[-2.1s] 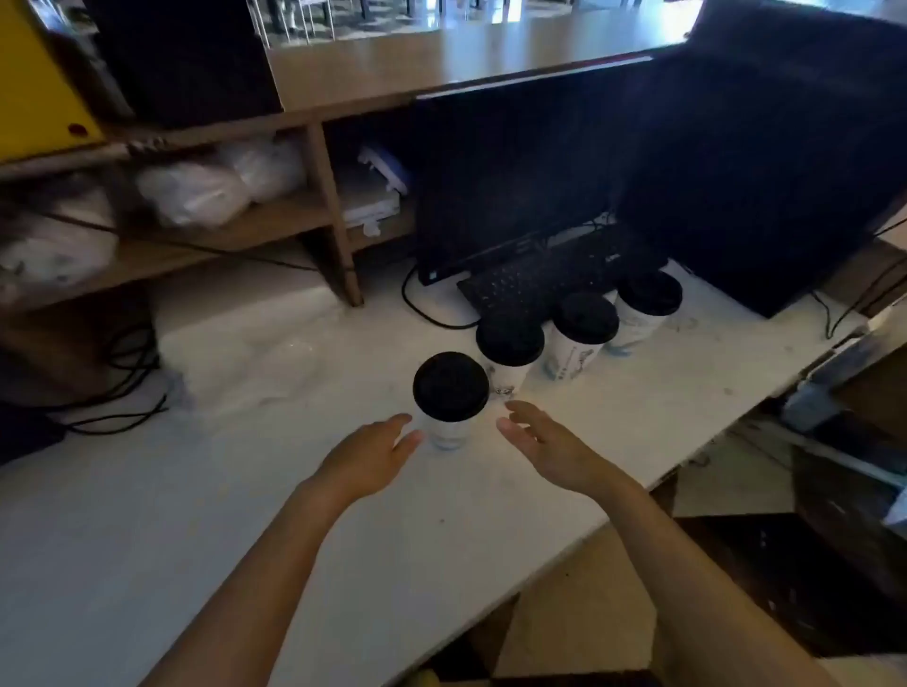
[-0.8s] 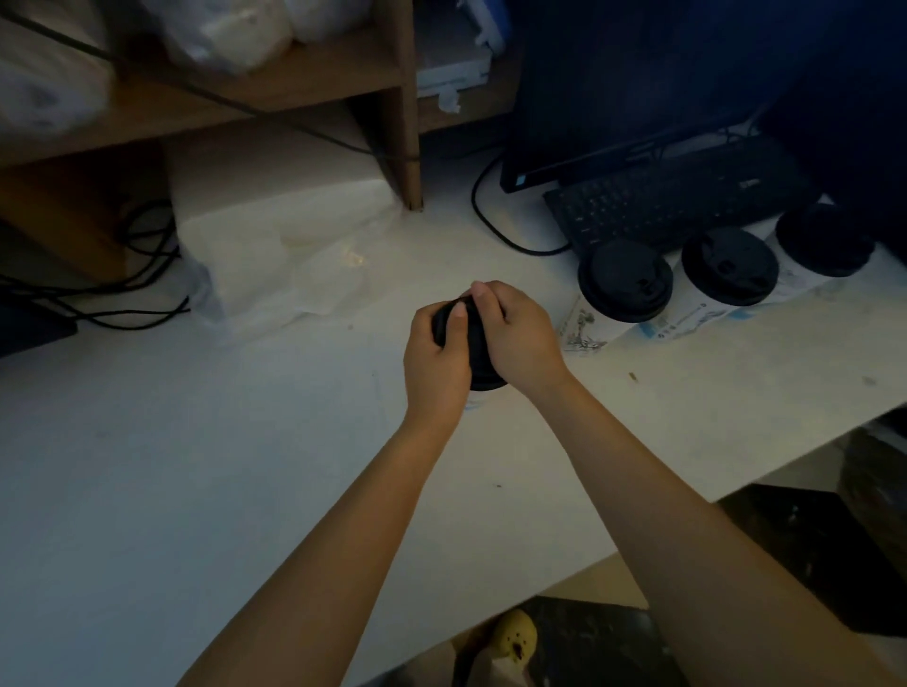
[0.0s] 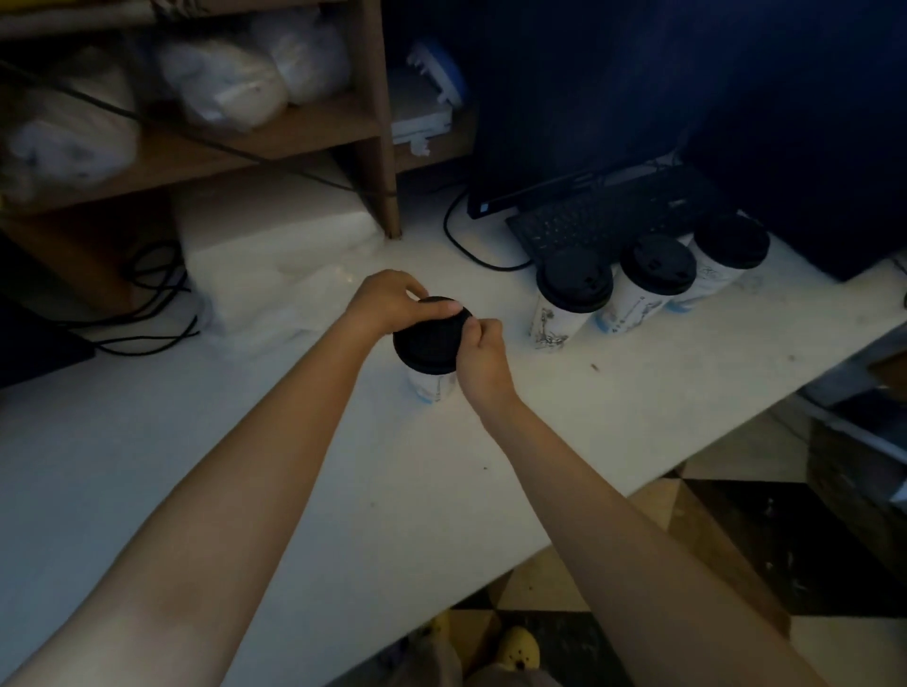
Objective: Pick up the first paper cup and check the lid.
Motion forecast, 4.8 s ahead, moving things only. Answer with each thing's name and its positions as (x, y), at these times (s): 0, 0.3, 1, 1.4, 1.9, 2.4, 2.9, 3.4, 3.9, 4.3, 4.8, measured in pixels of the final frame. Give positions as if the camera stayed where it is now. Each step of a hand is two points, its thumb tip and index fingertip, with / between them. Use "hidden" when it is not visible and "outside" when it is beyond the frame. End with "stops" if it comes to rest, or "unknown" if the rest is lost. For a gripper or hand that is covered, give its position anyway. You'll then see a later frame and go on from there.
white paper cup with black lid: (432, 348) (442, 352) (440, 352) (438, 366) (440, 374) (439, 362) (441, 366) (436, 365) (437, 363) (455, 296) (526, 161)
left hand: (462, 302)/(428, 296) (435, 281)/(430, 299) (445, 287)/(446, 308) (468, 310)/(465, 289) (479, 313)/(476, 287) (480, 299)/(456, 267) (487, 324)/(483, 317) (476, 307)/(454, 283) (477, 314)/(454, 300) (538, 231)/(499, 217) outside/(557, 33)
right hand: (471, 317)/(461, 330) (462, 296)/(444, 298) (465, 302)/(440, 305) (473, 384)/(467, 343) (430, 414)/(429, 350) (422, 400)/(438, 348) (438, 410)/(438, 351) (416, 407)/(433, 348) (417, 406)/(433, 348) (432, 355)/(462, 279) (515, 259)/(570, 126)

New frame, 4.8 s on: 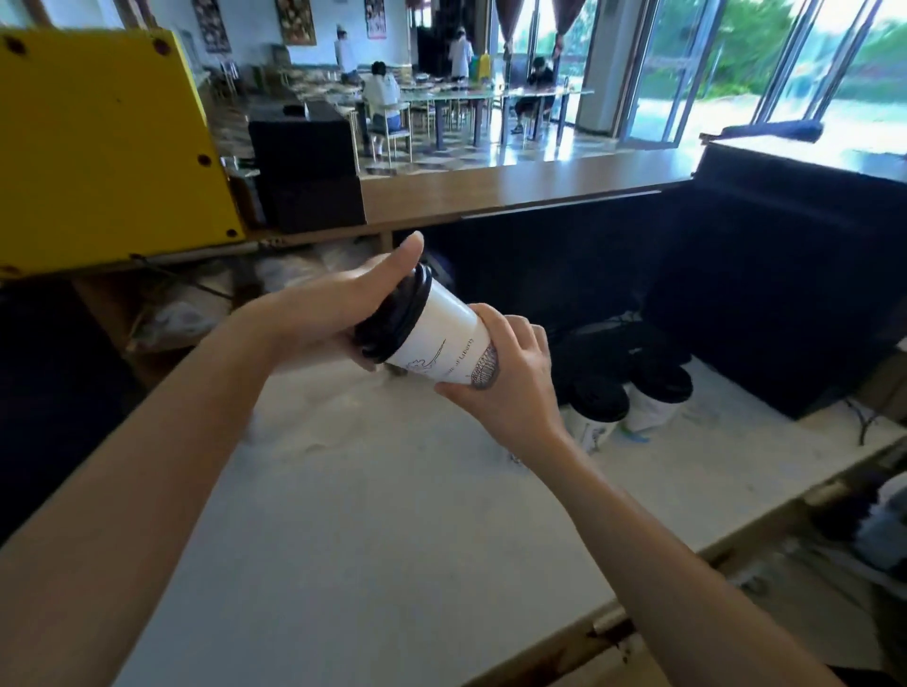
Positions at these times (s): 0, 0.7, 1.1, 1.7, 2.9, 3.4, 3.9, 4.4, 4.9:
white paper cup with black lid: (429, 331) (437, 291) (454, 296) (453, 292) (435, 287) (437, 305) (432, 285) (423, 244) (426, 274)
left hand: (427, 239)/(439, 277) (414, 294)/(383, 232) (390, 254)/(397, 230) (419, 278)/(396, 235) (389, 279)/(380, 234) (390, 295)/(389, 261) (411, 313)/(388, 273) (425, 306)/(397, 268) (443, 331)/(406, 295)
right hand: (435, 384)/(465, 312) (516, 229)/(476, 288) (504, 258)/(501, 261) (532, 229)/(482, 288) (508, 225)/(464, 268) (471, 275)/(471, 268) (459, 247)/(451, 255) (408, 203)/(433, 185) (406, 255)/(430, 214)

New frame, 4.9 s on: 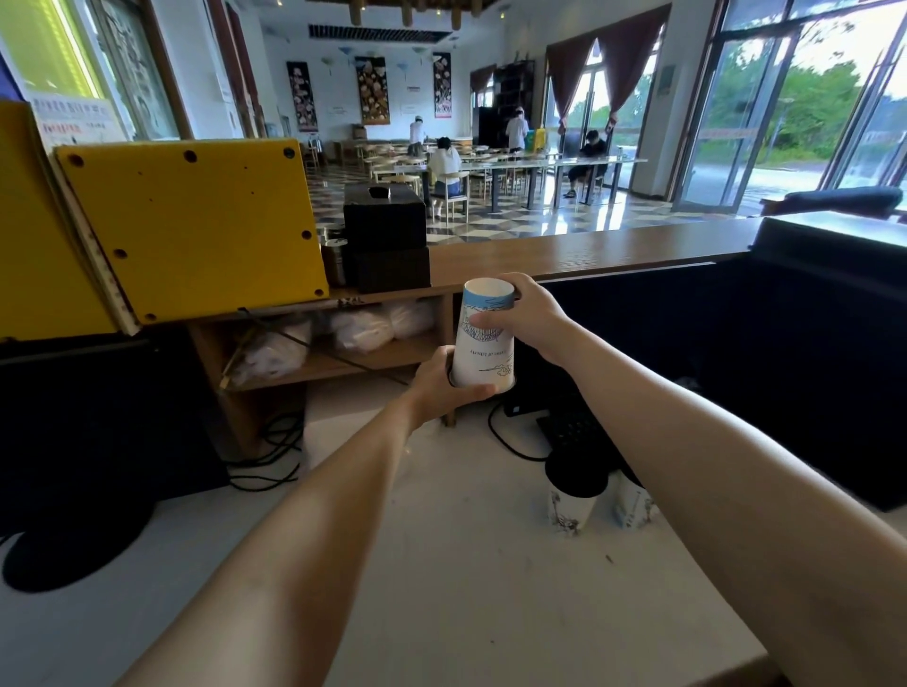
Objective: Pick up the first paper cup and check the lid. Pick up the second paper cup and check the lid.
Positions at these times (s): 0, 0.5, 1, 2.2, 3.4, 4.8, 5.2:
white paper cup with black lid: (485, 336) (491, 342) (486, 334) (473, 278) (432, 415) (419, 466) (419, 466)
left hand: (498, 389)/(464, 352) (503, 394)/(470, 357) (493, 380)/(534, 418) (478, 279)/(474, 258) (433, 432)/(429, 392) (454, 539)/(452, 533) (558, 517)/(541, 469)
right hand: (469, 319)/(491, 283) (473, 327)/(492, 288) (477, 314)/(502, 277) (490, 293)/(482, 260) (437, 446)/(453, 400) (506, 554)/(511, 537) (584, 543)/(601, 510)

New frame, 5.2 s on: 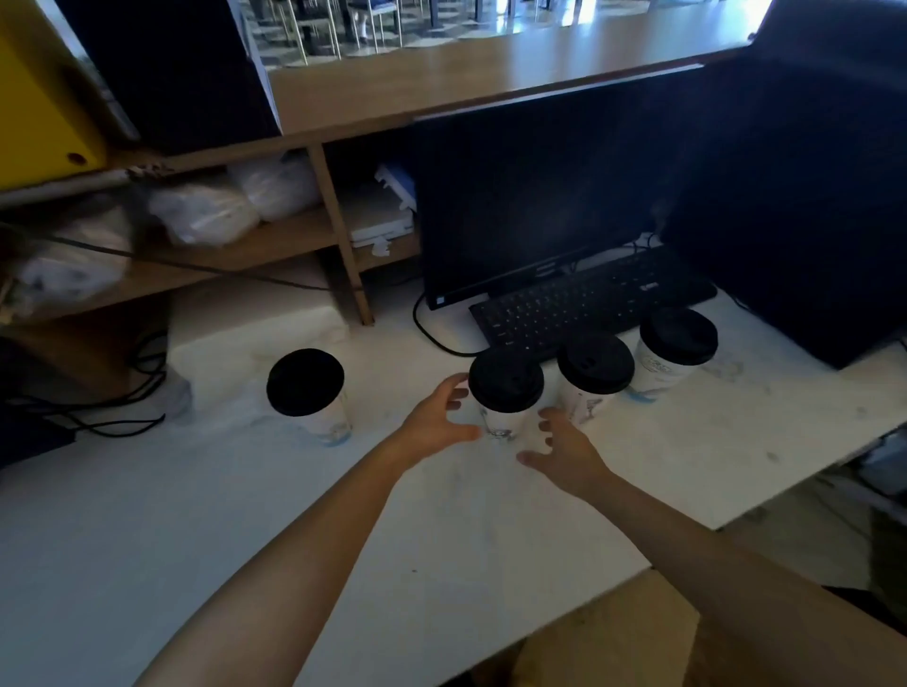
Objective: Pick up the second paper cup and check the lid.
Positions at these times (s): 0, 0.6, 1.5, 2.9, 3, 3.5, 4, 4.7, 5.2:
white paper cup with black lid: (505, 391) (502, 388) (350, 477) (335, 497) (333, 500) (341, 494) (343, 502) (359, 498) (354, 485)
left hand: (483, 433)/(466, 376) (505, 422)/(481, 366) (359, 514)/(332, 449) (328, 425)/(316, 428) (310, 418)/(308, 436) (313, 441)/(326, 446) (349, 430)/(348, 436) (375, 438)/(378, 418) (361, 431)/(350, 425)
right hand: (515, 455)/(537, 412) (499, 427)/(513, 377) (389, 495)/(369, 450) (377, 455)/(373, 452) (374, 462)/(371, 448) (342, 432)/(337, 463) (390, 468)/(363, 466) (351, 543)/(353, 466) (338, 536)/(359, 464)

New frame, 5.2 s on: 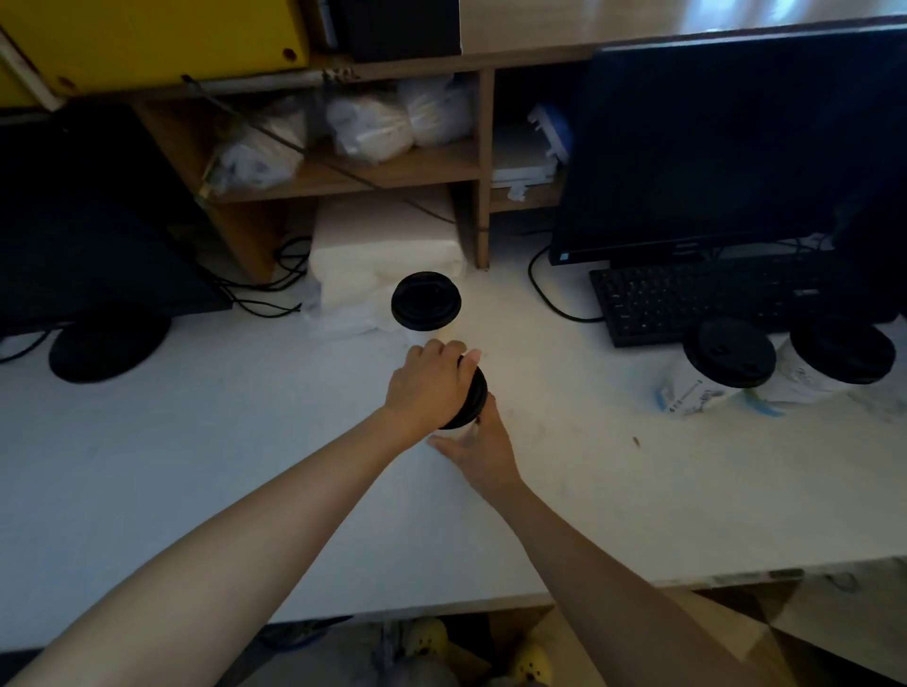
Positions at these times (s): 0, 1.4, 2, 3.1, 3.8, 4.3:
white paper cup with black lid: (455, 402) (472, 396) (537, 203) (553, 121) (543, 112) (555, 132)
left hand: (471, 357)/(459, 351) (499, 352)/(485, 355) (613, 83)/(543, 116) (457, 40)/(500, 92) (520, 143)/outside (476, 53)/(516, 92)
right hand: (428, 444)/(458, 388) (452, 441)/(472, 386) (517, 277)/(561, 207) (620, 81)/(643, 60) (638, 40)/(570, 122) (607, 112)/(622, 65)

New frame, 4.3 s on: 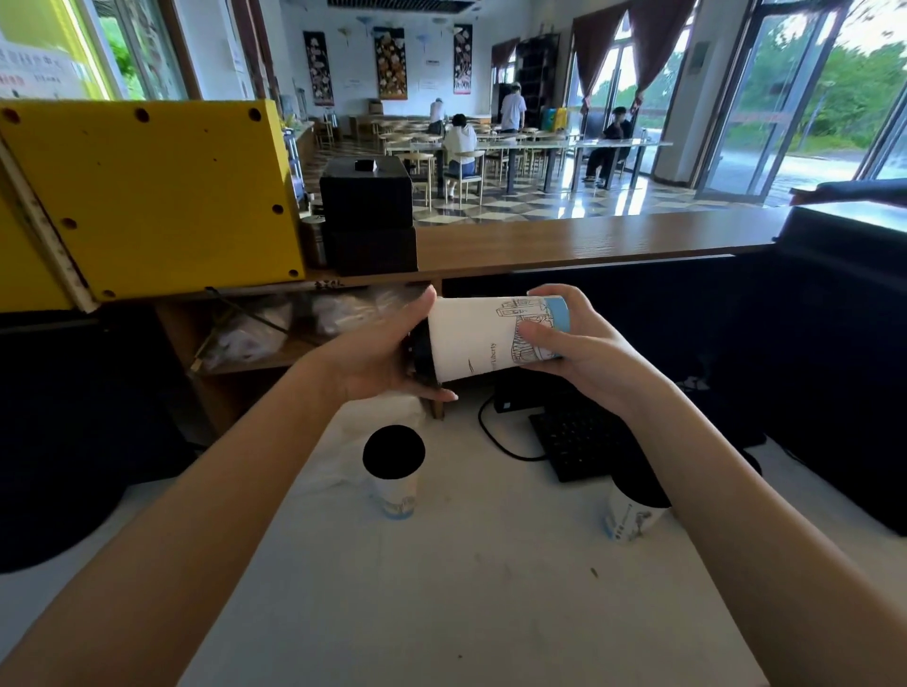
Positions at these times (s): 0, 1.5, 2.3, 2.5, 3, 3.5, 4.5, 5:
white paper cup with black lid: (490, 336) (505, 329) (502, 296) (506, 300) (492, 311) (491, 292) (496, 400) (485, 453)
left hand: (440, 298)/(463, 311) (487, 362)/(465, 335) (504, 349)/(485, 307) (510, 352)/(488, 310) (467, 332)/(551, 350) (467, 283)/(476, 297) (504, 411)/(500, 373) (496, 464)/(468, 434)
right hand: (520, 327)/(524, 299) (531, 297)/(516, 299) (487, 279)/(505, 263) (492, 284)/(510, 267) (486, 304)/(506, 270) (534, 335)/(543, 298) (497, 424)/(517, 377) (491, 482)/(496, 436)

